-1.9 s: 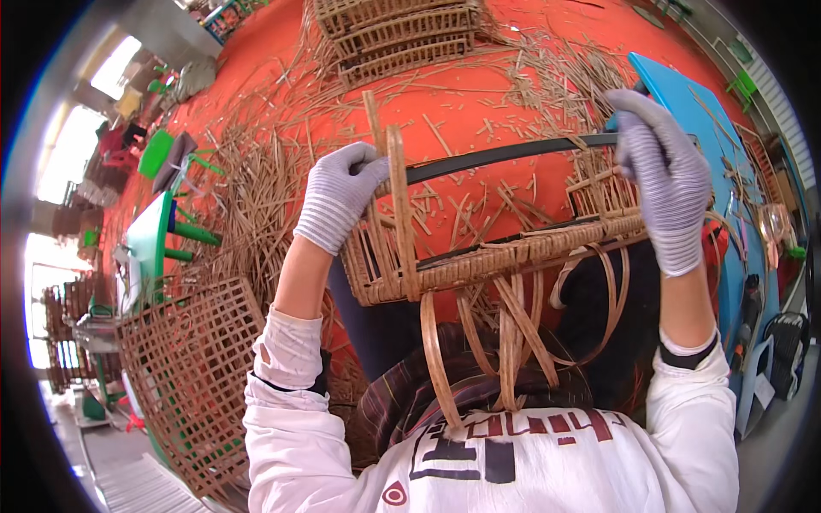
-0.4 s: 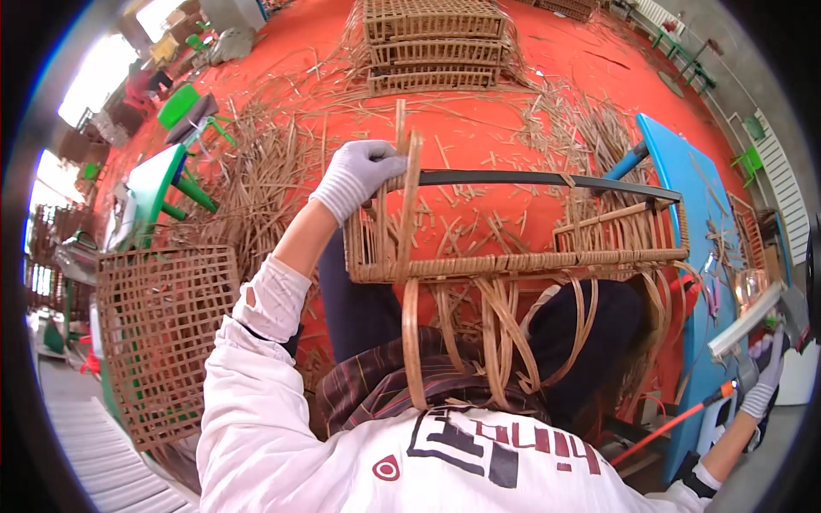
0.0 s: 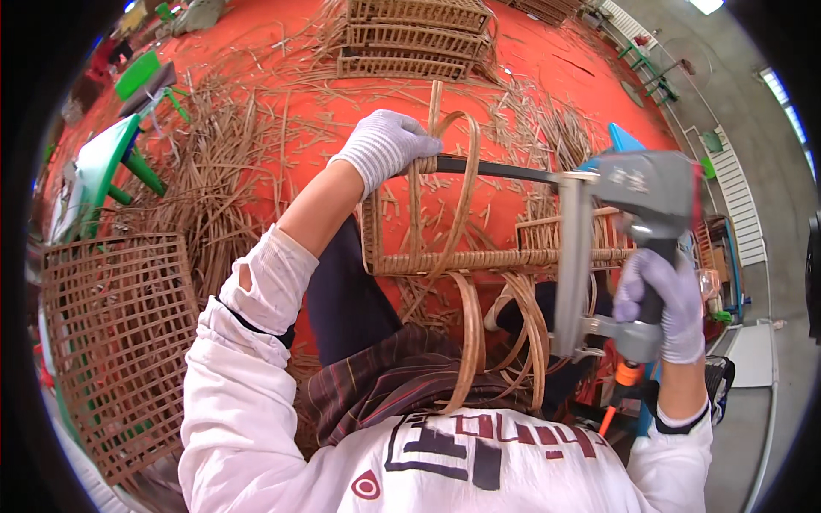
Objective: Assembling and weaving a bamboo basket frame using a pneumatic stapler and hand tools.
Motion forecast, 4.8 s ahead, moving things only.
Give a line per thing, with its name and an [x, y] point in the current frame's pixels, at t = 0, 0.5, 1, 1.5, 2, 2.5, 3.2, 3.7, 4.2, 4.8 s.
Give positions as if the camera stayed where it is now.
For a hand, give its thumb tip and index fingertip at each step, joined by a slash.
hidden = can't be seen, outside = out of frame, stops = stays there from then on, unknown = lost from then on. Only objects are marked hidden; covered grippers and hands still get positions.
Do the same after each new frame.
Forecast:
woven bamboo basket frame: [500, 241] [470, 245] [472, 247] [471, 252] [465, 243] [522, 245] [520, 235] [518, 243] [530, 258] [570, 275]
gray pneumatic stapler: [635, 218] [506, 150] [483, 142] [470, 149] [529, 150] [690, 309] [677, 359] [680, 353] stops
pink-handled cutters: [669, 289] [669, 289] [669, 289] [669, 289] [669, 289] [669, 289] [669, 289] [668, 289] [692, 290] [581, 284]
left hand: [442, 145]/[424, 152] [456, 139]/[433, 153] [459, 135]/[436, 150] [453, 136]/[432, 147] [450, 135]/[434, 144] [418, 136]/[413, 143] [367, 137]/[349, 145] [355, 143]/[338, 154] [405, 138]/[400, 125] [566, 360]/[534, 246]
right hand: [644, 251]/[639, 265] [538, 197]/[545, 217] [529, 184]/[541, 208] [517, 180]/[522, 200] [536, 175]/[540, 196] [684, 313]/[679, 321] [663, 365]/[674, 367] [663, 283]/[671, 287] [706, 294]/[704, 292] [656, 262]/[633, 247]

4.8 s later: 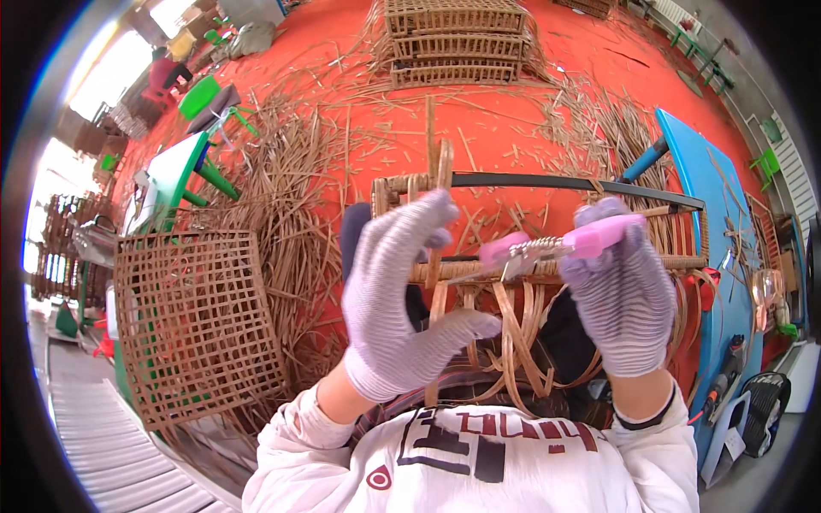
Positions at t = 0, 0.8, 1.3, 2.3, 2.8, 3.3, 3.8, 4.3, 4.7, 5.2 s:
woven bamboo basket frame: [539, 237] [539, 237] [514, 252] [500, 245] [501, 244] [503, 246] [515, 248] [540, 258] [560, 247] [553, 259]
pink-handled cutters: [539, 249] [608, 224] [502, 188] [475, 186] [478, 187] [476, 182] [655, 176] [722, 254] [739, 280] hidden
left hand: [504, 324]/[441, 203] [468, 209]/[460, 166] [437, 151]/[431, 143] [445, 232]/[440, 220] [444, 233]/[439, 222] [445, 234]/[440, 223] [405, 193]/[395, 171] [420, 207]/[418, 186] [383, 194]/[382, 185] [413, 190]/[414, 182]
right hand: [639, 223]/[604, 207] [581, 263]/[601, 187] [528, 217]/[522, 166] [511, 216]/[488, 156] [511, 216]/[490, 156] [504, 208]/[492, 157] [654, 187]/[666, 155] [714, 251]/[730, 234] [730, 277]/[741, 279] [734, 313]/[747, 321]

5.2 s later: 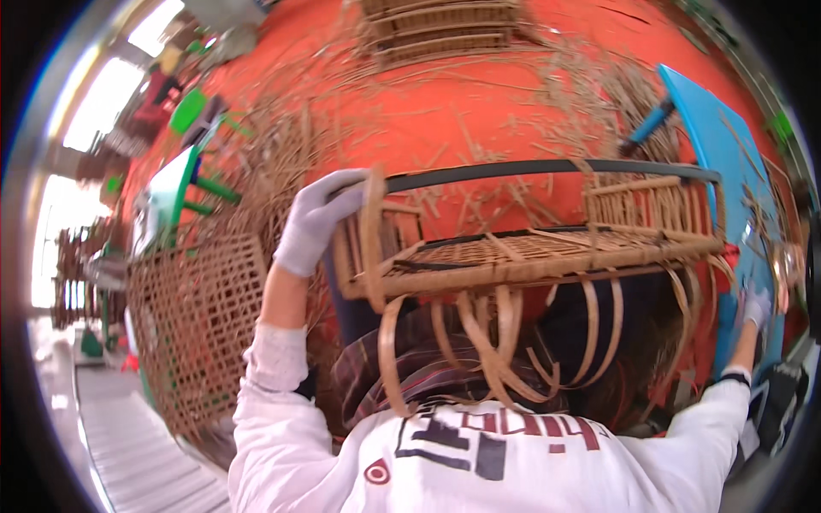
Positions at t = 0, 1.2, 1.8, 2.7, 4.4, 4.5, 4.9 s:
woven bamboo basket frame: [526, 244] [460, 257] [461, 260] [482, 232] [478, 128] [473, 125] [463, 128]
left hand: [360, 191]/[365, 180] [362, 197]/[371, 183] [373, 197]/[378, 182] [372, 180]/[371, 162] [351, 114]/[345, 98] [350, 110]/[345, 96] [363, 121]/[342, 98]
right hand: [752, 281]/[766, 290] [396, 176]/[381, 165] [395, 169]/[388, 164] [406, 229]/[387, 215] [542, 177]/[538, 166] [536, 175]/[531, 164] [476, 66]/[467, 50]

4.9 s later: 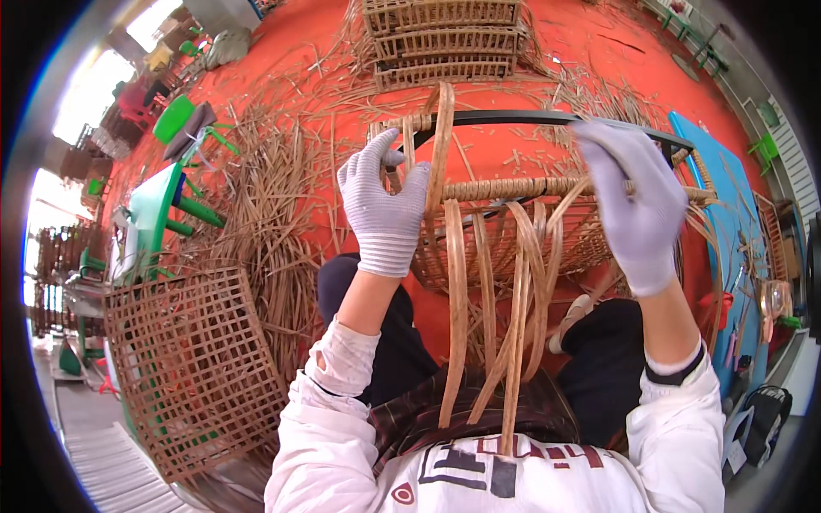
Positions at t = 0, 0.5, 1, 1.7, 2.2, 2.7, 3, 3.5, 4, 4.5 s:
woven bamboo basket frame: [532, 199] [526, 211] [533, 214] [510, 170] [497, 191] [501, 211] [502, 208] [506, 174] stops
left hand: [416, 168]/[396, 137] [413, 186]/[400, 151] [419, 172]/[418, 152] [366, 187]/[361, 192] [410, 228]/[409, 231] [428, 240]/[434, 243] [423, 233]/[435, 243] [428, 243]/[440, 251] [426, 239]/[439, 248] [422, 237]/[434, 245]
right hand: [585, 151]/[582, 133] [424, 136]/[422, 125] [447, 102]/[436, 86] [531, 255]/[527, 247] [445, 254]/[450, 259] [444, 295]/[447, 308] [459, 287]/[457, 302] [461, 298]/[458, 310] [459, 295]/[456, 310] [453, 302]/[453, 315]

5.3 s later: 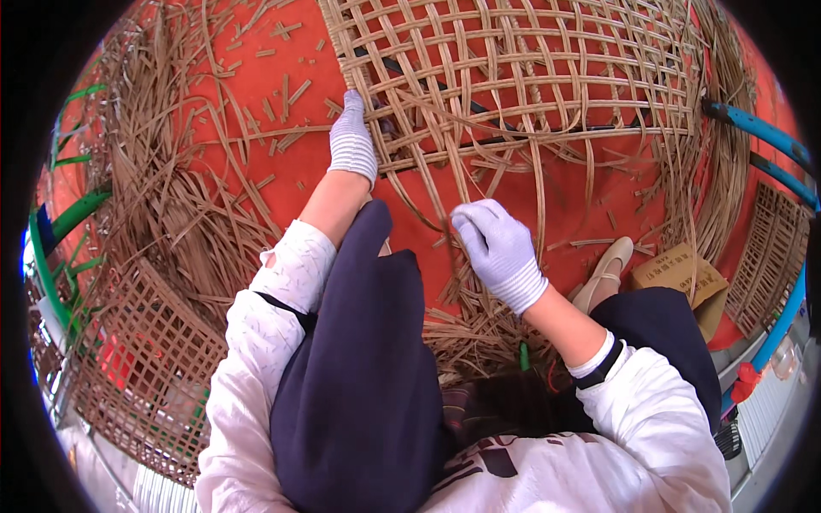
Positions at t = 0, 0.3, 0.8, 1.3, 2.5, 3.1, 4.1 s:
woven bamboo basket frame: [513, 51] [510, 55] [520, 42] [511, 50] [510, 56] [509, 23] [510, 30]
right hand: [454, 223]/[456, 216] [451, 182]/[457, 172] [465, 283]/[471, 293] [464, 257]/[475, 244] [442, 195]/[444, 200] [405, 187]/[390, 179] [405, 208]/[409, 194]

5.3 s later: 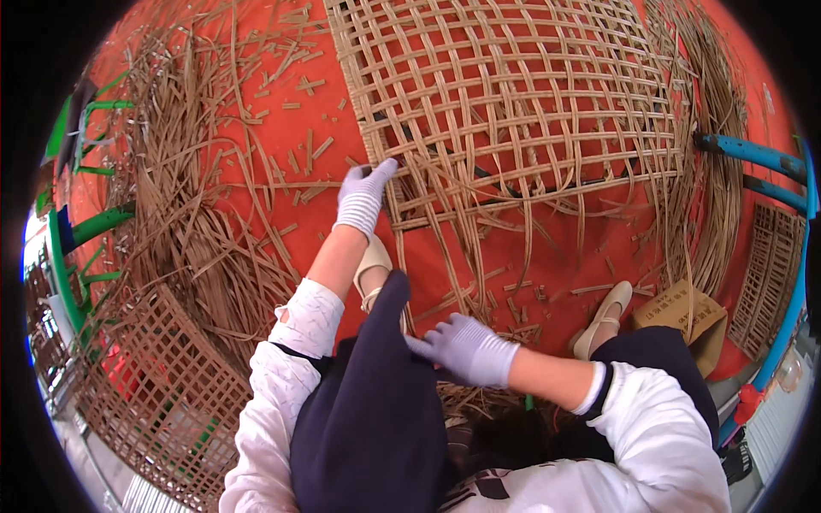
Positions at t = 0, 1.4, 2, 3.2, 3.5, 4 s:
woven bamboo basket frame: [507, 83] [519, 110] [513, 97] [513, 98] [513, 95] [497, 73]
left hand: [388, 162]/[372, 168] [378, 156]/[363, 152] [372, 154]/[357, 149] [375, 137]/[359, 133] [376, 136]/[361, 132] [325, 82]/[322, 84]
right hand: [435, 355]/[413, 329] [529, 217]/[537, 214] [490, 200]/[497, 189] [439, 215]/[439, 188] [418, 226]/[428, 197] [669, 105]/[686, 104]

